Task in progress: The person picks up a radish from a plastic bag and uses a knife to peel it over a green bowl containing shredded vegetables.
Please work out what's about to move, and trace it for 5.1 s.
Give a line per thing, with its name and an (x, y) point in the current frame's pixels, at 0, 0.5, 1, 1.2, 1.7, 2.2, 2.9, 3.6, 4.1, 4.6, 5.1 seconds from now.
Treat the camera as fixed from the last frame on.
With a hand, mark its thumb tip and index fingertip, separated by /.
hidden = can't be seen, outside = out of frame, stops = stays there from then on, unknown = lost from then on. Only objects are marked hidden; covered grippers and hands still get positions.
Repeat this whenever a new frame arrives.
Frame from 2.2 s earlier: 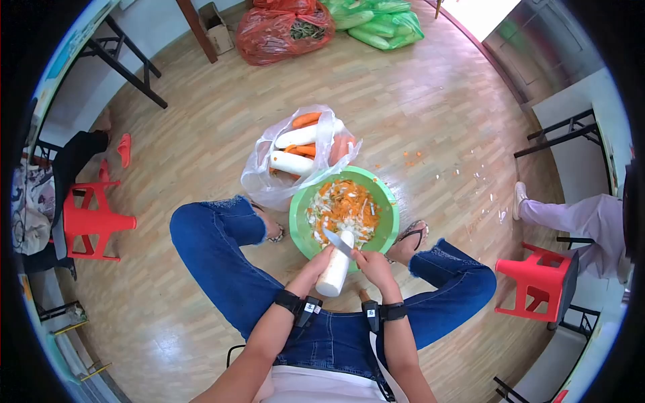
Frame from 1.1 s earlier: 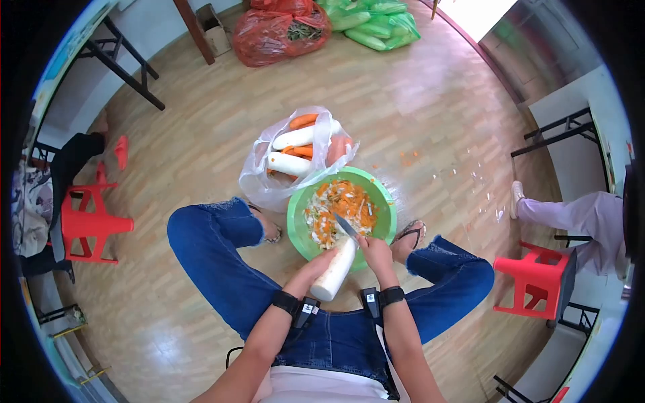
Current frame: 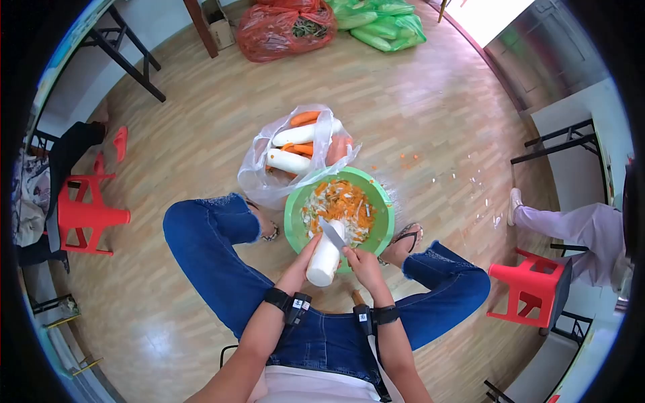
white radish: (326, 255) (328, 257) (330, 262) (334, 266) (334, 265) (333, 261) (326, 253) (337, 261) (325, 254) (331, 261) (331, 262)
small knife: (337, 240) (338, 242) (339, 237) (351, 227) (355, 226) (356, 226) (335, 242) (354, 219) (335, 240) (348, 234) (346, 233)
left hand: (319, 235)/(335, 242) (323, 236)/(338, 245) (328, 239)/(340, 248) (334, 245)/(344, 254) (335, 245)/(344, 254) (328, 240)/(340, 249) (318, 235)/(333, 242) (331, 239)/(347, 249) (313, 235)/(329, 240) (325, 238)/(339, 247) (325, 242)/(336, 250)
right hand: (347, 250)/(353, 263) (347, 251)/(353, 261) (348, 246)/(356, 255) (357, 236)/(365, 247) (360, 235)/(366, 246) (360, 236)/(367, 247) (344, 252)/(352, 263) (364, 237)/(369, 246) (341, 250)/(352, 258) (353, 244)/(362, 253) (354, 244)/(363, 254)

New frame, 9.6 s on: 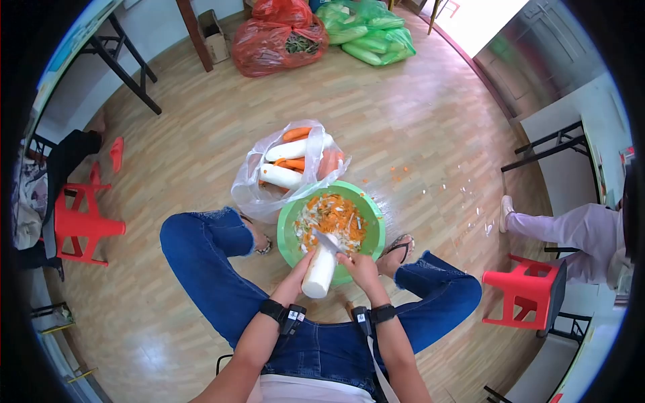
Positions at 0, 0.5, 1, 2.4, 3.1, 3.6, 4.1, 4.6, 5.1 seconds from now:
small knife: (333, 248) (337, 240) (337, 240) (351, 234) (340, 240) (336, 248) (337, 246) stops
left hand: (312, 249)/(327, 254) (313, 249)/(328, 256) (315, 250)/(331, 257) (319, 252)/(337, 261) (326, 256)/(333, 265) (325, 256)/(331, 262) (319, 252)/(331, 259) (313, 248)/(332, 255) (311, 246)/(334, 254)
right hand: (341, 256)/(351, 265) (340, 251)/(348, 260) (343, 252)/(350, 263) (357, 247)/(364, 258) (351, 253)/(359, 264) (346, 257)/(353, 265) stops

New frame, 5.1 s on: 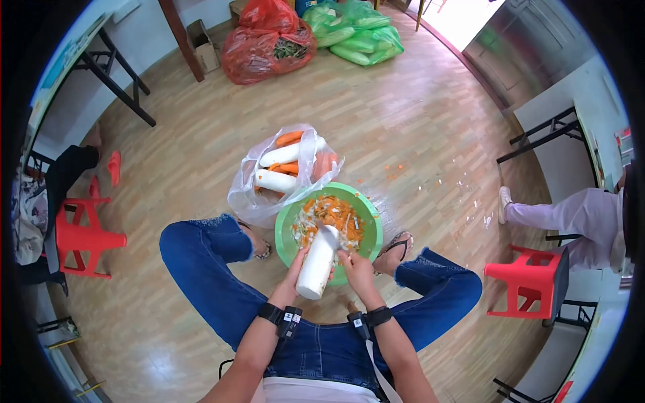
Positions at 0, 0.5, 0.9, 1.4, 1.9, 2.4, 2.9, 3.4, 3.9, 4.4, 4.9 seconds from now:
small knife: (336, 243) (348, 230) (340, 230) (332, 244) (328, 248) (330, 249) (332, 247) (339, 238) (332, 246) (335, 240) (353, 232)
right hand: (340, 254)/(347, 263) (350, 245)/(353, 257) (353, 247)/(357, 256) (337, 254)/(345, 263) (341, 254)/(345, 265) (341, 256)/(343, 267) (340, 257)/(346, 265) (348, 250)/(350, 260) (340, 253)/(347, 265) (343, 250)/(347, 264) (356, 247)/(358, 259)

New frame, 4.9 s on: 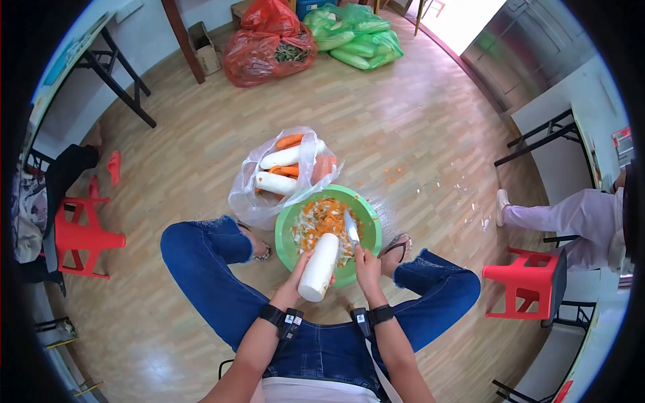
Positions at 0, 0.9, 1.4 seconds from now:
small knife: (353, 233) (340, 240) (346, 238)

